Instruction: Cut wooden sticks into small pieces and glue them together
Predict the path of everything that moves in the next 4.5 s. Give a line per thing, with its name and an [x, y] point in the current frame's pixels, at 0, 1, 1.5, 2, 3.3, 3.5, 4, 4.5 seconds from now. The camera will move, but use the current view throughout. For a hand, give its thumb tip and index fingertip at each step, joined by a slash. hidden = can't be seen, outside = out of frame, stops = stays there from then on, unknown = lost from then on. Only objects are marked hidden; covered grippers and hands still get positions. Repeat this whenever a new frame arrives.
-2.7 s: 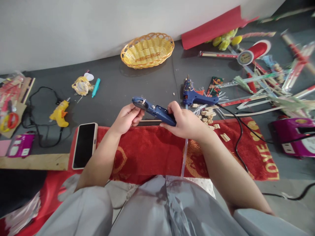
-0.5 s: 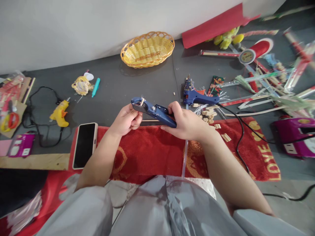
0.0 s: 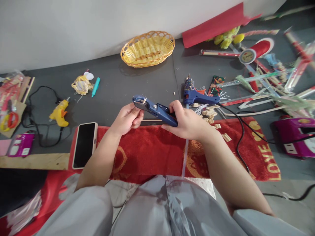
blue cutting pliers: [155, 110] [154, 108] [156, 105] [159, 106] [160, 104] [156, 106] [156, 104] [152, 108]
short wooden stick: [143, 106] [143, 103] [140, 102] [138, 102] [133, 98] [133, 98] [136, 101] [140, 104]
left hand: [142, 106]/[140, 116] [142, 104]/[141, 114] [141, 104]/[141, 112] [138, 104]/[139, 110] [133, 103]/[139, 108] [131, 102]/[139, 106] [134, 105]/[141, 107] [141, 106]/[142, 113]
right hand: [163, 127]/[171, 114] [163, 122]/[167, 114] [162, 119]/[169, 112] [157, 116]/[165, 116] [157, 123]/[167, 112] [157, 125]/[169, 112] stops

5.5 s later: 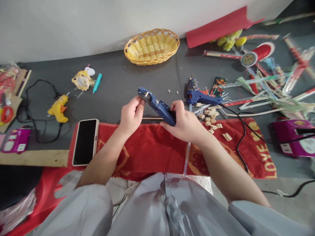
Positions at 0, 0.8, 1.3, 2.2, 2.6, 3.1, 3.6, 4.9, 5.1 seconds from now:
short wooden stick: [144, 98] [145, 99] [146, 99] [147, 101] [146, 102] [145, 103] [144, 103] [146, 105] [146, 102]
left hand: [143, 101]/[145, 105] [145, 101]/[147, 108] [146, 102]/[147, 109] [146, 101]/[145, 110] [146, 102]/[145, 111] [146, 104]/[143, 112] [145, 105]/[141, 113] [147, 106]/[144, 114] [147, 103]/[143, 110]

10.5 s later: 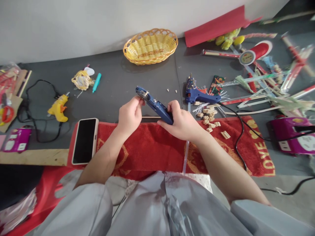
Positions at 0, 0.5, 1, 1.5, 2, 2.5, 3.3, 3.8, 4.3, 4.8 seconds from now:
left hand: [142, 101]/[144, 105] [144, 102]/[142, 111] [143, 101]/[142, 108] [146, 102]/[142, 108] [145, 102]/[142, 109] [145, 102]/[142, 109] [145, 103]/[141, 111] stops

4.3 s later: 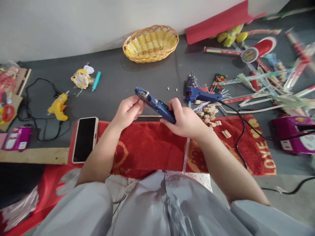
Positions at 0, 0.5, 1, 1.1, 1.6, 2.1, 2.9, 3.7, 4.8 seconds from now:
left hand: [146, 101]/[142, 109] [142, 104]/[143, 110] [144, 105]/[144, 113] [144, 106]/[144, 114] [143, 104]/[144, 112] [144, 102]/[144, 112] [145, 104]/[141, 114] [145, 106]/[143, 116] [146, 105]/[149, 113]

